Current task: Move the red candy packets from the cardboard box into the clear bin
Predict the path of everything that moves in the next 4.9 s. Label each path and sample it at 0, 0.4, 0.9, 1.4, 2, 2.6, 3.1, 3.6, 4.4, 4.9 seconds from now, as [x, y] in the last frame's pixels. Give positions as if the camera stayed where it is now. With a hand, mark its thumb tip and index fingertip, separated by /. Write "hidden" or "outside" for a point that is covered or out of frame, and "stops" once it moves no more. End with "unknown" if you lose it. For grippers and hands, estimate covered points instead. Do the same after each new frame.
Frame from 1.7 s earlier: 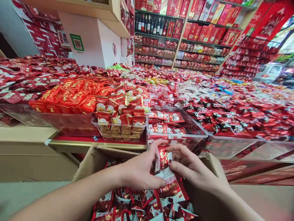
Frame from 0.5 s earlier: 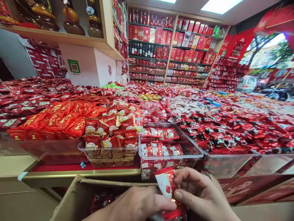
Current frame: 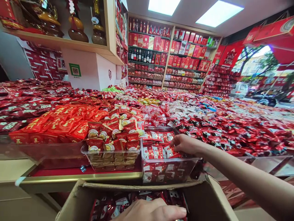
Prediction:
red and white candy packet: hidden hidden [169, 194] [171, 176] [160, 181] [180, 139] [178, 150] [176, 150] [173, 150] hidden
red and white candy packet: hidden hidden [155, 183] [148, 173] [149, 195] [154, 194] [157, 208] [157, 210] [155, 209] [146, 184]
right hand: [175, 150]/[171, 149] [175, 151]/[169, 148] [171, 137]/[170, 141] [176, 178]/[174, 173] [183, 189]/[175, 185] [186, 147]/[183, 145] [180, 143]/[178, 145] unknown

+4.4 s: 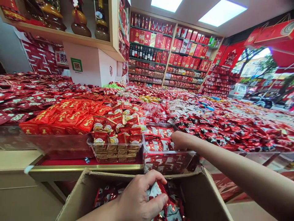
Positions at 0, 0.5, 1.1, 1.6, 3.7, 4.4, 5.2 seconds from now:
red and white candy packet: [157, 192] [149, 171] [159, 162] [153, 161] hidden hidden hidden
left hand: [165, 197]/[166, 189] [145, 163]/[149, 151] [158, 165]/[154, 155] [153, 160]/[150, 166] outside [164, 178]/[156, 156] [158, 170]/[153, 152]
right hand: [178, 148]/[176, 146] [164, 138]/[161, 137] [168, 152]/[169, 157] [156, 178]/[154, 160] outside/[155, 217] [164, 168]/[161, 172] [161, 179]/[159, 175]

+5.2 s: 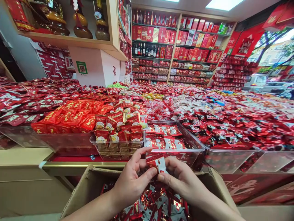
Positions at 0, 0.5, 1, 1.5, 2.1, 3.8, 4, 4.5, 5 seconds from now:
red and white candy packet: [157, 164] [157, 164] [152, 162] [160, 150] [161, 144] hidden hidden hidden hidden
red and white candy packet: hidden hidden hidden hidden hidden hidden [156, 184] [163, 169] [160, 169]
left hand: [157, 168]/[153, 150] [156, 166]/[154, 152] [160, 174]/[151, 164] [154, 172]/[155, 173] [160, 197]/[166, 197] [148, 213]/[150, 211] [161, 199]/[164, 174] [164, 180]/[165, 169] [161, 179]/[154, 153]
right hand: [159, 178]/[158, 173] [159, 173]/[154, 168] [166, 168]/[166, 161] [174, 158]/[169, 155] [168, 145]/[167, 146] [157, 204]/[154, 202] [156, 196]/[158, 177] [166, 174]/[166, 165] [162, 197]/[162, 175]

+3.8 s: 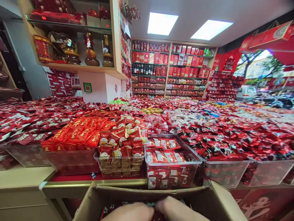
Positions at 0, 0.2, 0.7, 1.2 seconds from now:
red and white candy packet: hidden [160, 200] [166, 183] [163, 183]
left hand: outside [165, 215]/[167, 189] [167, 194]/[168, 183] [164, 193]/[157, 168]
right hand: outside [161, 212]/[161, 192] [168, 187]/[169, 179] [166, 212]/[165, 188]

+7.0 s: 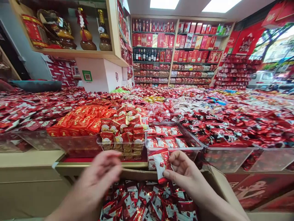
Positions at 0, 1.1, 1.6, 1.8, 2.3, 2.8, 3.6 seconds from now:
red and white candy packet: hidden hidden hidden hidden [156, 188] [158, 173] [164, 175]
left hand: [130, 169]/[131, 152] [157, 190]/[164, 187] unknown
right hand: [164, 171]/[171, 163] [155, 127]/[155, 128] [161, 129]/[152, 125] [160, 125]/[152, 124] [156, 192]/[152, 176] [164, 165]/[163, 169] [172, 154]/[172, 164]

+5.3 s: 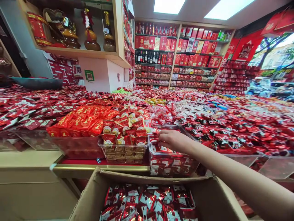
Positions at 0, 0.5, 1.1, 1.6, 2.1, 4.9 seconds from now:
red and white candy packet: hidden hidden outside [163, 185] [163, 174] hidden
right hand: [159, 145]/[159, 145] [160, 137]/[162, 140] [167, 194]/[163, 177] [165, 187]/[164, 181] [168, 179]/[169, 172] [169, 176]/[168, 167]

